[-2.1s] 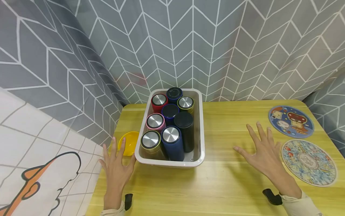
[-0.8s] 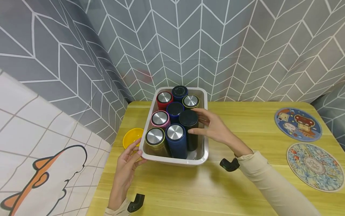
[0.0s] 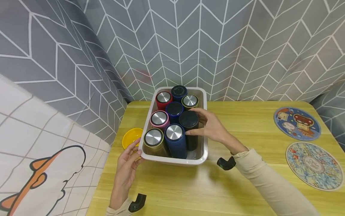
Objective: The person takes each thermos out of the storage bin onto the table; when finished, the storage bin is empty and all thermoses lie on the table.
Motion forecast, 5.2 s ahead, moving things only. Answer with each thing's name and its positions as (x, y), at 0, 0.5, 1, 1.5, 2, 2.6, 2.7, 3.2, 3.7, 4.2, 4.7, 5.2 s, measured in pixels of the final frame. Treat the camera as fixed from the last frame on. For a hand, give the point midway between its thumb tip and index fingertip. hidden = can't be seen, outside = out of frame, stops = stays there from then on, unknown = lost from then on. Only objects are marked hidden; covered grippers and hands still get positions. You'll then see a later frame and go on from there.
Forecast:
black thermos: (190, 129) (194, 128) (201, 118) (228, 110) (255, 108) (273, 109) stops
right hand: (186, 122) (191, 119) (206, 110) (241, 99) (264, 96) (284, 96) (285, 95) (286, 95) (287, 95) (290, 95) (291, 94) (282, 94)

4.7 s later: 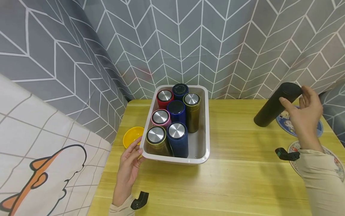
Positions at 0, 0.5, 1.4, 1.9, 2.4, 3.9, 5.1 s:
matte blue thermos with silver lid: (178, 140) (178, 140) (178, 140) (178, 140) (178, 140) (181, 143) (210, 116)
right hand: (295, 92) (286, 91) (241, 106) (201, 126) (180, 133) (176, 138) (217, 108)

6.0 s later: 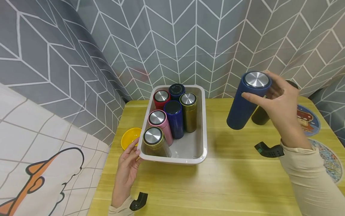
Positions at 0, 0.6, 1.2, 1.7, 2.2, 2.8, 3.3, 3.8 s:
right hand: (253, 85) (256, 90) (256, 90) (257, 89) (258, 87) (248, 83) (220, 92) (196, 100)

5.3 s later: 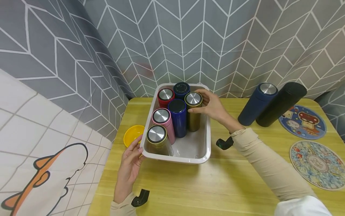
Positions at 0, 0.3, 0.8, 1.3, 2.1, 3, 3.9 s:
gold thermos with silver lid: (194, 111) (195, 111) (196, 107) (202, 98) (234, 89) (238, 104) (236, 105)
right hand: (190, 102) (192, 102) (195, 95) (205, 86) (244, 72) (241, 89) (239, 91)

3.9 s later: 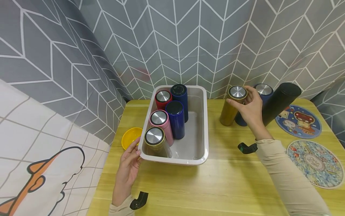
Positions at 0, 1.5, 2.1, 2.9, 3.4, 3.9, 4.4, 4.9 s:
right hand: (235, 93) (235, 92) (235, 91) (218, 99) (179, 128) (163, 138) (154, 144) (146, 146)

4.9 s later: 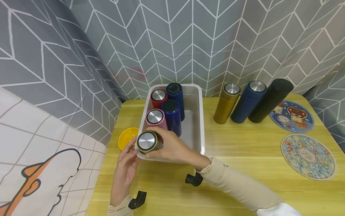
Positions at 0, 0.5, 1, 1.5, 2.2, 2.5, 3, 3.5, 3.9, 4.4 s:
gold thermos with silver lid: (150, 145) (152, 144) (160, 141) (173, 133) (224, 112) (250, 109) (267, 113) (272, 120) stops
right hand: (143, 146) (145, 146) (152, 141) (167, 132) (232, 101) (260, 96) (276, 100) (279, 106) (282, 108) (283, 109)

